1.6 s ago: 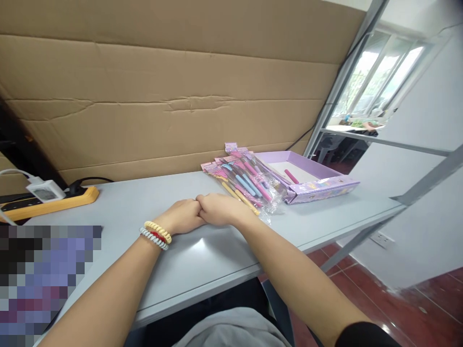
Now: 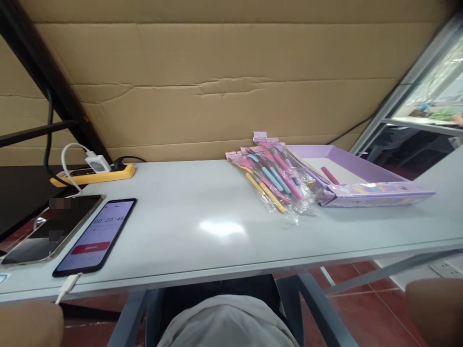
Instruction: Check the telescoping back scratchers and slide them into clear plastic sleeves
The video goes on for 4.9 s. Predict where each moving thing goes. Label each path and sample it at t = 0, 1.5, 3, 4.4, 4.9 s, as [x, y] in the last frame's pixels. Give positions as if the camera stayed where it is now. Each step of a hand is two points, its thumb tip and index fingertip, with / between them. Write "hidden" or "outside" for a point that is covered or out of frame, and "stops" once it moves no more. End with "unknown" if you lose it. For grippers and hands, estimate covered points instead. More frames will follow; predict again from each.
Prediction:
pink telescoping back scratcher: [282, 168] [282, 168] [219, 182] [230, 192] [231, 194]
clear plastic sleeve with pink header: [281, 166] [281, 166] [218, 181] [230, 194] [231, 196]

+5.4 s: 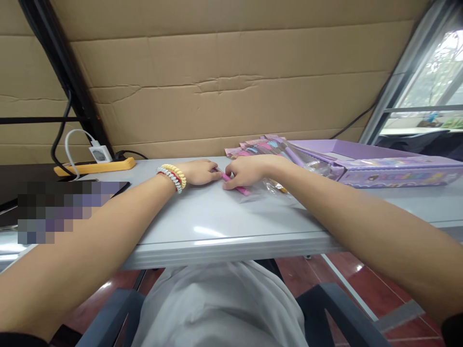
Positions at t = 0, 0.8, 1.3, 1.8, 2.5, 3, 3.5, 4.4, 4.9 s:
pink telescoping back scratcher: [227, 178] [221, 179] [215, 174] [211, 171] [210, 171] [210, 171] [210, 172] [218, 172] [220, 171]
clear plastic sleeve with pink header: [227, 178] [221, 180] [216, 175] [212, 172] stops
left hand: [224, 176]/[218, 177] [223, 172]/[215, 176] [217, 170]/[208, 171] [206, 173]/[214, 170] [211, 171]/[210, 168] [211, 171]/[210, 170] [211, 171]/[210, 171] [219, 166]/[211, 166] [215, 166]/[206, 168]
right hand: [226, 189]/[237, 188] [226, 181]/[229, 186] [243, 196]/[239, 186] [241, 181]/[245, 180] [231, 185]/[238, 184] [230, 184]/[243, 183] [228, 182]/[238, 183] [245, 186]/[252, 182] [244, 185]/[250, 184]

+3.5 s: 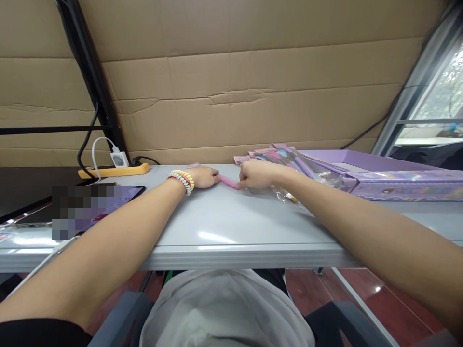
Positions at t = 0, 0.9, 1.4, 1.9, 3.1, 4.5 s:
pink telescoping back scratcher: [221, 178] [228, 179] [230, 178] [246, 170] [217, 142] [224, 164]
left hand: [222, 178]/[220, 178] [229, 173]/[220, 173] [226, 173]/[216, 174] [219, 167]/[211, 172] [223, 142]/[229, 151] [233, 165]/[227, 167]
right hand: [238, 189]/[248, 190] [255, 193]/[262, 190] [254, 192]/[260, 191] [260, 177]/[274, 174] [231, 182]/[244, 184] [236, 164]/[242, 170]

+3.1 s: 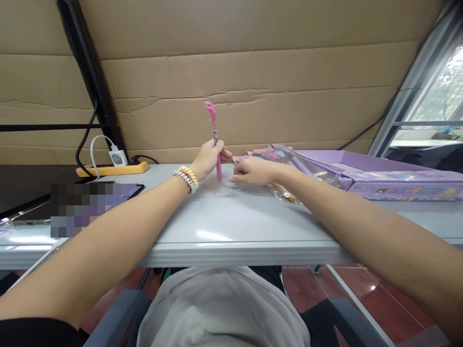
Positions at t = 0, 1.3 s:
pink telescoping back scratcher: [216, 141] [222, 163]
left hand: [222, 141]/[227, 150] [232, 164]/[226, 166]
right hand: [229, 181]/[242, 183] [235, 163]/[240, 169]

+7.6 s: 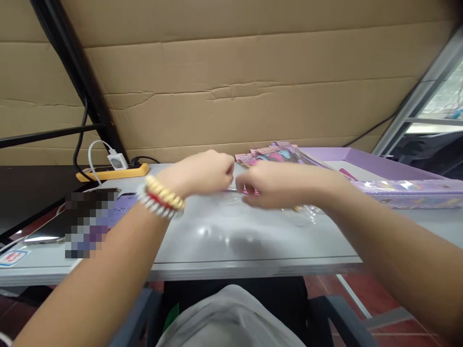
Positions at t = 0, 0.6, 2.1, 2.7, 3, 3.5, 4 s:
pink telescoping back scratcher: [226, 190] [227, 187] [221, 179] [221, 179] [218, 179] [216, 176] [229, 163]
left hand: [225, 182]/[223, 188] [224, 190]/[218, 189] [226, 180]/[225, 181] [228, 181]/[224, 182] [227, 179]/[231, 179] [230, 173]/[226, 180] [229, 165]/[227, 171]
right hand: [245, 193]/[250, 192] [238, 190]/[241, 191] [234, 185]/[235, 184] [234, 186]/[236, 186] [235, 180]/[233, 180] [238, 162]/[246, 172] [256, 144]/[262, 158]

